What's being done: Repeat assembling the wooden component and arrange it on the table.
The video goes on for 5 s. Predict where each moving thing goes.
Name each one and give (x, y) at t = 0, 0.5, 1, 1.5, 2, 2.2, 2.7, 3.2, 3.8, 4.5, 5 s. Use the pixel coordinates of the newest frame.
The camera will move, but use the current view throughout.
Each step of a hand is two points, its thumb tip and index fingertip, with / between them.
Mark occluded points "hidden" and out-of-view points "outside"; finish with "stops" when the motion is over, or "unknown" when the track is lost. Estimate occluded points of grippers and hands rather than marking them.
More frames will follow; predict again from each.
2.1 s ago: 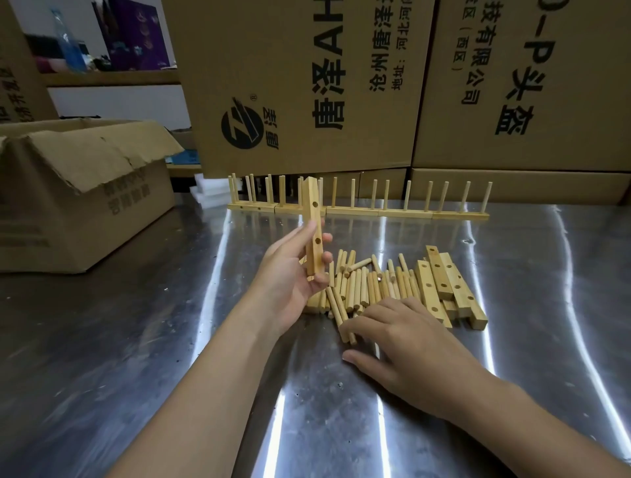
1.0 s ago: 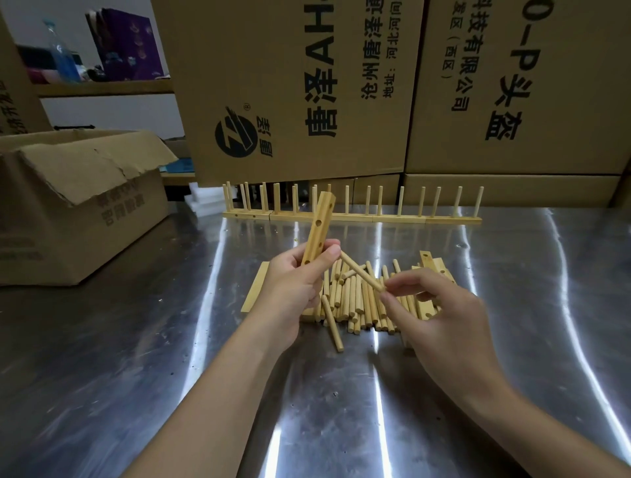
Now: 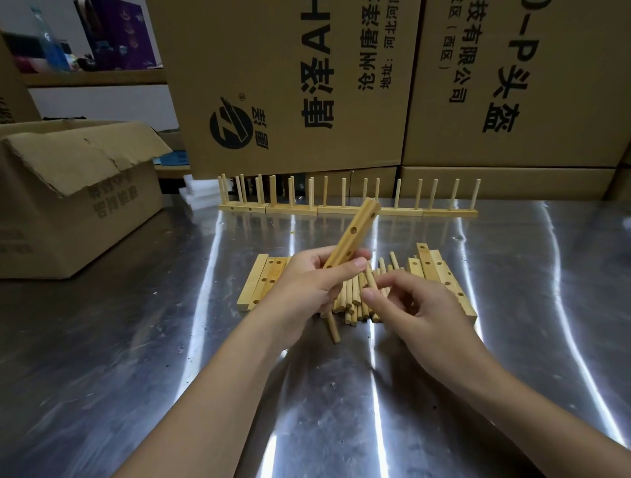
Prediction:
wooden bar with holes: (348, 239) (351, 248) (380, 268) (391, 262) (386, 261) (376, 254) (372, 255) (302, 267) (286, 266) (291, 269) (324, 278)
wooden dowel: (372, 281) (401, 271) (420, 250) (425, 253) (413, 264) (399, 262) (397, 260) (324, 211) (288, 208) (297, 209) (344, 217)
wooden dowel: (331, 323) (331, 323) (331, 323) (331, 323) (331, 323) (331, 323) (331, 323) (331, 323) (331, 323) (337, 277) (367, 286)
left hand: (365, 262)/(370, 259) (341, 240)/(372, 252) (374, 254)/(398, 245) (388, 259)/(408, 240) (392, 257)/(404, 243) (374, 252)/(395, 251) (379, 252)/(399, 256) (295, 230)/(320, 230) (277, 234)/(294, 232) (280, 230)/(300, 235) (317, 240)/(343, 243)
right hand: (366, 290)/(366, 296) (400, 282)/(412, 281) (415, 248)/(423, 257) (434, 237)/(446, 274) (417, 246)/(417, 270) (405, 262)/(413, 294) (403, 253)/(404, 290) (413, 270)/(417, 277) (364, 250)/(366, 268) (345, 293)/(356, 314) (379, 280)/(372, 280)

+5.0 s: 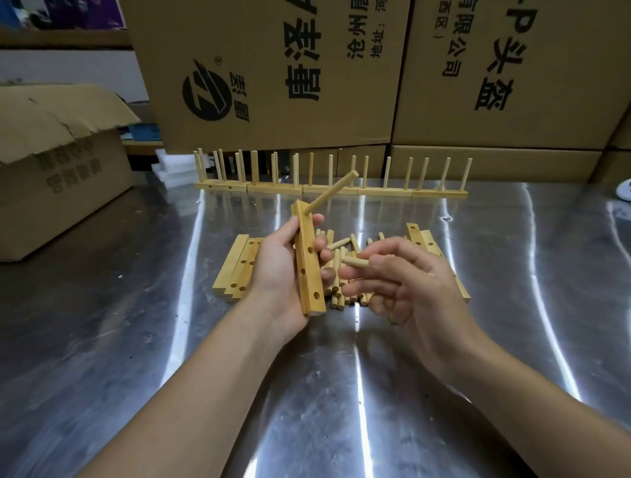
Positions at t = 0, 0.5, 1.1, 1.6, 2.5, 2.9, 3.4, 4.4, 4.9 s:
wooden bar with holes: (309, 258) (319, 257) (330, 262) (340, 271) (292, 262) (291, 262) (291, 262) (298, 265) (303, 264)
wooden dowel: (331, 191) (347, 185) (386, 215) (401, 228) (274, 186) (274, 188) (275, 187) (282, 193) (307, 194)
wooden dowel: (359, 262) (349, 261) (379, 276) (360, 272) (286, 215) (286, 217) (286, 216) (292, 221) (318, 226)
wooden dowel: hidden hidden hidden hidden hidden hidden (364, 275) (362, 253) (351, 263)
left hand: (300, 216)/(329, 221) (317, 213)/(351, 217) (331, 215)/(362, 226) (349, 208)/(380, 214) (271, 218)/(306, 227) (272, 220)/(307, 229) (273, 217)/(307, 228) (281, 221)/(313, 233) (289, 218)/(319, 235)
right hand: (369, 259)/(362, 260) (362, 259)/(349, 256) (360, 257)/(349, 294) (368, 251)/(358, 294) (362, 286)/(367, 248) (355, 276)/(363, 251) (358, 293)/(361, 260) (405, 229)/(388, 236) (390, 236)/(378, 242)

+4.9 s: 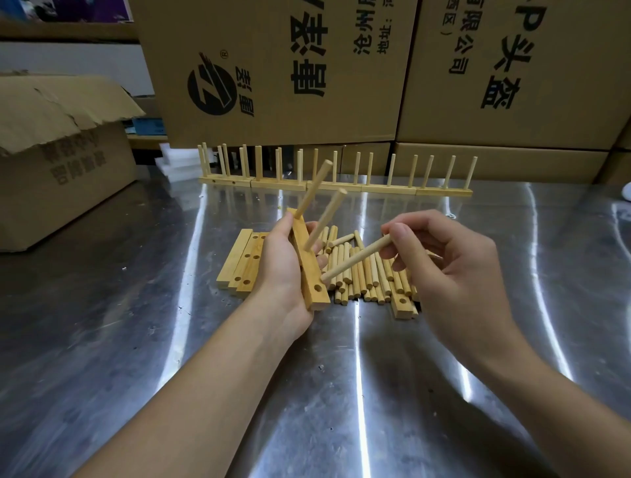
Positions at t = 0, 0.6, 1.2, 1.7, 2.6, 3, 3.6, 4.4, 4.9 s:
wooden bar with holes: (308, 258) (304, 259) (299, 258) (316, 254) (319, 239) (343, 215) hidden hidden (333, 188)
wooden dowel: (314, 188) (326, 196) (319, 199) (353, 200) (317, 173) (331, 152) hidden hidden (314, 165)
wooden dowel: (325, 219) (339, 229) (334, 234) (358, 245) (347, 206) (370, 178) hidden hidden (334, 166)
wooden dowel: (357, 257) (348, 268) (346, 275) (336, 298) (383, 241) (409, 206) hidden hidden (354, 169)
left hand: (294, 212)/(325, 230) (297, 211)/(323, 230) (285, 207)/(306, 231) (310, 196)/(331, 222) (284, 192)/(320, 204) (319, 200)/(330, 205) unknown
right hand: (397, 231)/(385, 236) (382, 241)/(374, 243) (377, 248)/(373, 267) (341, 289)/(370, 318) (370, 247)/(365, 240) (384, 238)/(383, 253) unknown

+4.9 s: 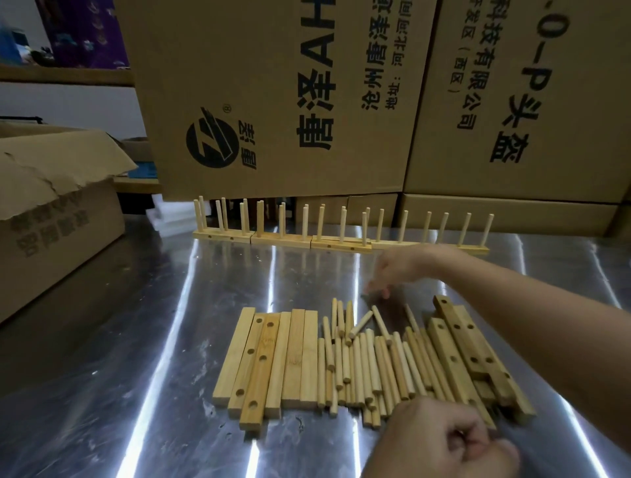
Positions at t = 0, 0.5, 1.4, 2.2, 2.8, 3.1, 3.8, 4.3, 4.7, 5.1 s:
wooden bar with holes: (260, 370) (260, 370) (306, 344) (366, 339) (396, 358) (403, 369) (400, 344) (335, 364) (332, 364) (329, 366)
wooden dowel: (382, 324) (391, 328) (425, 339) (409, 347) (461, 378) (451, 368) (462, 362) (348, 275) (345, 279) (342, 280)

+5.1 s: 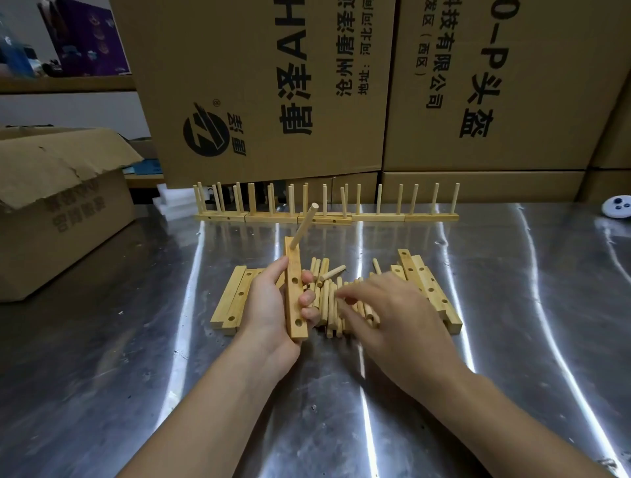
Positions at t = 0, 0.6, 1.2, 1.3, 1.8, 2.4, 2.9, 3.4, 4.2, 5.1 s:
wooden bar with holes: (295, 289) (304, 289) (302, 288) (307, 288) (314, 289) (301, 293) stops
wooden dowel: (304, 226) (324, 229) (330, 232) (339, 234) (349, 237) (286, 229) (284, 228) (291, 222) (318, 232) (318, 229)
wooden dowel: (342, 301) (336, 271) (331, 278) (335, 277) (344, 283) (287, 260) (285, 259) (293, 259) (324, 265) (325, 265)
wooden dowel: hidden hidden hidden hidden hidden hidden (366, 310) (355, 287) (328, 304) (325, 312)
left hand: (294, 257)/(308, 264) (304, 253)/(318, 259) (301, 253)/(312, 244) (305, 254)/(315, 240) (312, 255)/(322, 240) (301, 267)/(318, 257) (297, 267)/(315, 256) (303, 265)/(317, 258) (303, 263)/(326, 267) (301, 261)/(322, 272)
right hand: (342, 304)/(337, 294) (367, 274)/(361, 265) (361, 275)/(353, 265) (361, 273)/(355, 265) (366, 263)/(375, 311) (367, 316)/(364, 286) (358, 329)/(356, 308) (376, 264)/(364, 263) (355, 283)/(342, 277) (335, 283)/(357, 304)

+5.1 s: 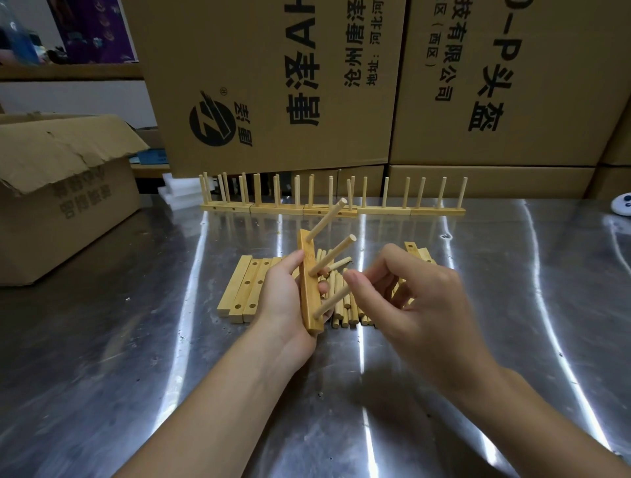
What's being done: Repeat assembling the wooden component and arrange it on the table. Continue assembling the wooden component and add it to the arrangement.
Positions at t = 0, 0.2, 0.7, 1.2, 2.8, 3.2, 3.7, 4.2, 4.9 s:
wooden bar with holes: (310, 281) (311, 281) (311, 282) (318, 277) hidden hidden hidden (383, 215) (383, 215)
wooden dowel: (326, 219) (330, 218) (302, 207) (290, 219) hidden hidden hidden (366, 197) (366, 197)
wooden dowel: (332, 254) (336, 256) (308, 247) (312, 252) hidden hidden hidden (387, 198) hidden
wooden dowel: (334, 300) (337, 302) (318, 287) (341, 287) hidden hidden hidden hidden hidden
right hand: (345, 271)/(367, 292) (349, 270)/(375, 298) (311, 328)/(347, 330) (333, 312)/(349, 312) unknown

